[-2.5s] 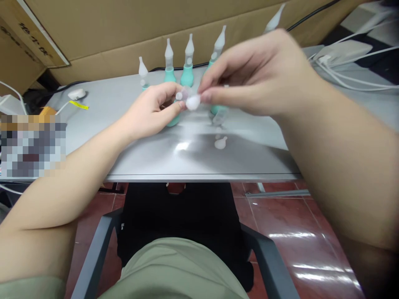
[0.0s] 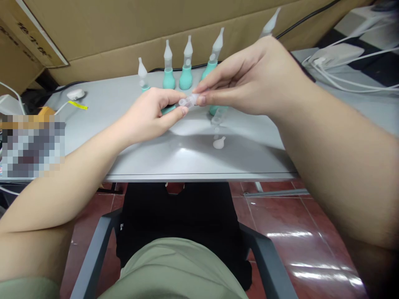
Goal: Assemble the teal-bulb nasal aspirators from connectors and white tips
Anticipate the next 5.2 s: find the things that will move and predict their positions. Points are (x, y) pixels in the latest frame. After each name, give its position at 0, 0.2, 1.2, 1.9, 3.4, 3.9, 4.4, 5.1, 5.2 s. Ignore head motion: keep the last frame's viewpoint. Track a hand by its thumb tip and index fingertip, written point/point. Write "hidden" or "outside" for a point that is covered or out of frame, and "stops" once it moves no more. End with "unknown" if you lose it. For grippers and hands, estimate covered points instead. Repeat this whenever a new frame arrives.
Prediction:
teal bulb with clear connector: (171, 108) (171, 109) (171, 103) (175, 105) (175, 88) stops
white pointed tip: (194, 99) (193, 101) (197, 85) (195, 81) (176, 63) stops
white pointed tip: (219, 144) (219, 144) (219, 144) (219, 144) (219, 144) (207, 128) (195, 114) (186, 106) (186, 106)
left hand: (184, 111)/(185, 117) (185, 113)/(187, 116) (187, 107)/(185, 109) (189, 110)/(186, 101) (176, 125)/(178, 126) (178, 126)/(180, 127) (196, 124)/(194, 114) (189, 106)/(181, 102) (191, 108)/(181, 101)
right hand: (188, 104)/(191, 95) (188, 104)/(191, 94) (187, 93)/(192, 82) (183, 93)/(191, 87) unknown

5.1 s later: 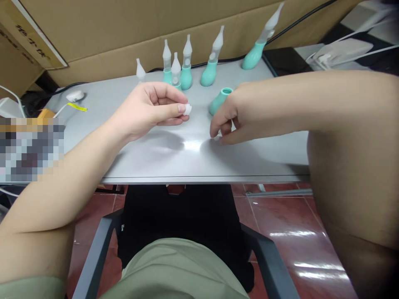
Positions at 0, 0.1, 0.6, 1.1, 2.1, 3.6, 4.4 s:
white pointed tip: (186, 109) (187, 108) (188, 103) (188, 98) (190, 99) (190, 104) (190, 109)
small clear tip insert: (217, 138) (217, 138) (200, 110) (193, 94) (195, 96) (194, 103) hidden
left hand: (190, 109)/(181, 105) (192, 110)/(181, 103) (187, 110)/(185, 96) (186, 102)/(188, 91) (190, 105)/(190, 93) (198, 111)/(191, 99) (201, 114)/(188, 104)

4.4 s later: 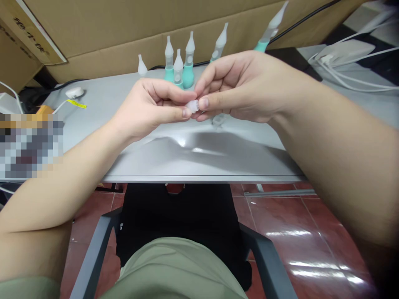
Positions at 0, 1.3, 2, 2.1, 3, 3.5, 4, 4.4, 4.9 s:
white pointed tip: (192, 106) (191, 105) (179, 127) (179, 128) (186, 137) stops
clear plastic connector: (218, 120) (218, 120) (218, 120) (210, 117) (196, 104) (178, 98) (177, 99) (186, 104) (186, 102)
small round translucent valve cap: (216, 130) (216, 130) (216, 130) (216, 130) (216, 130) (216, 130) (213, 129) (193, 99) (193, 98)
left hand: (203, 112)/(190, 101) (211, 108)/(197, 104) (181, 133)/(182, 132) (179, 133)/(183, 134) (206, 113)/(195, 104) (181, 97)/(189, 88) (183, 100)/(183, 91) (189, 98)/(188, 94) (190, 95)/(190, 91)
right hand: (187, 116)/(196, 96) (177, 118)/(199, 99) (222, 116)/(203, 109) (222, 116)/(203, 108) (192, 112)/(191, 102) (220, 126)/(211, 128) (219, 125)/(217, 130) (185, 104)/(197, 96) (188, 98)/(192, 94)

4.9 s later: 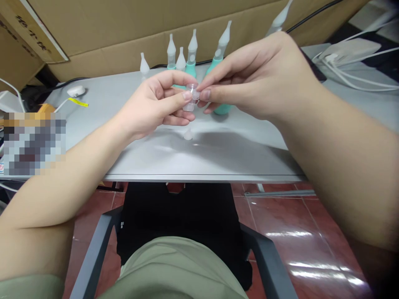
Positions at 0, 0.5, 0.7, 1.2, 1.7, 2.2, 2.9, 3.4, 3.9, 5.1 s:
clear plastic connector: (190, 97) (190, 98) (191, 100) (192, 98) (193, 97) (192, 96) (190, 96) (192, 97) (195, 98) (215, 72)
small round translucent valve cap: (196, 96) (196, 96) (196, 98) (196, 97) (196, 97) (196, 98) hidden hidden hidden (215, 69)
left hand: (192, 93)/(193, 88) (193, 94)/(192, 89) (194, 96)/(193, 90) (198, 97)/(192, 89) (199, 95)/(192, 90) (197, 97)/(196, 81) (205, 101)/(191, 103) (194, 102)/(195, 105) (196, 106)/(193, 108) (189, 100)/(184, 97)
right hand: (190, 96)/(195, 91) (189, 97)/(197, 92) (186, 101)/(200, 92) (184, 104)/(202, 93) (186, 103)/(202, 93) (188, 104)/(192, 83) (183, 102)/(192, 93) (180, 103)/(192, 97) (182, 111)/(193, 100) (207, 88)/(209, 74)

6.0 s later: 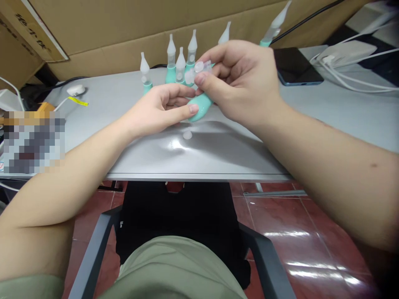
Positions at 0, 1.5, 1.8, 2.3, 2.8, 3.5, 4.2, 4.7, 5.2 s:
clear plastic connector: (197, 72) (201, 83) (200, 81) (201, 80) (199, 82) (197, 82) (195, 90) (193, 93) (182, 90)
teal bulb: (199, 107) (176, 91) (173, 88) (174, 92) (174, 95) (172, 91) (172, 101) (177, 116) (170, 111)
small round translucent valve cap: (199, 66) (202, 78) (202, 75) (202, 74) (200, 77) (198, 78) (194, 89) (192, 93) (178, 89)
left hand: (206, 110)/(195, 102) (178, 87)/(181, 82) (177, 76)/(177, 77) (184, 86)/(184, 91) (179, 86)/(185, 93) (185, 85)/(183, 90) (187, 98)/(187, 96) (195, 102)/(186, 101) (175, 100)/(184, 100)
right hand: (182, 83)/(195, 75) (187, 91)/(196, 86) (186, 96)/(198, 83) (179, 88)/(201, 83) (179, 95)/(198, 89) (178, 94)/(190, 91) (179, 101)/(187, 91) (182, 108)/(185, 95) (187, 138)/(187, 138)

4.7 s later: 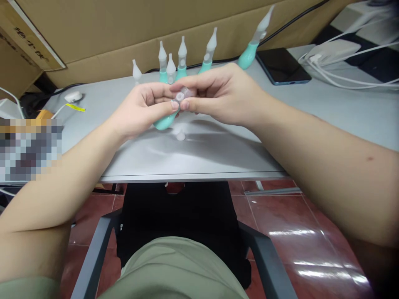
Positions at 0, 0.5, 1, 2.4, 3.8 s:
white pointed tip: (181, 135) (180, 135) (190, 83) (184, 100) (181, 99)
clear plastic connector: (181, 96) (172, 94) (175, 96) (175, 102) (172, 101)
teal bulb: (166, 119) (161, 115) (161, 115) (160, 110) (158, 109)
small round translucent valve cap: (180, 96) (168, 93) (170, 95) (173, 102) (171, 101)
left hand: (184, 105)/(176, 104) (166, 104)/(174, 103) (182, 105)/(175, 113) (181, 111)/(182, 111) (179, 111)/(183, 108)
right hand: (171, 111)/(174, 99) (179, 139)/(180, 139) (179, 92)/(187, 79) (176, 102)/(183, 99) (171, 107)/(179, 94)

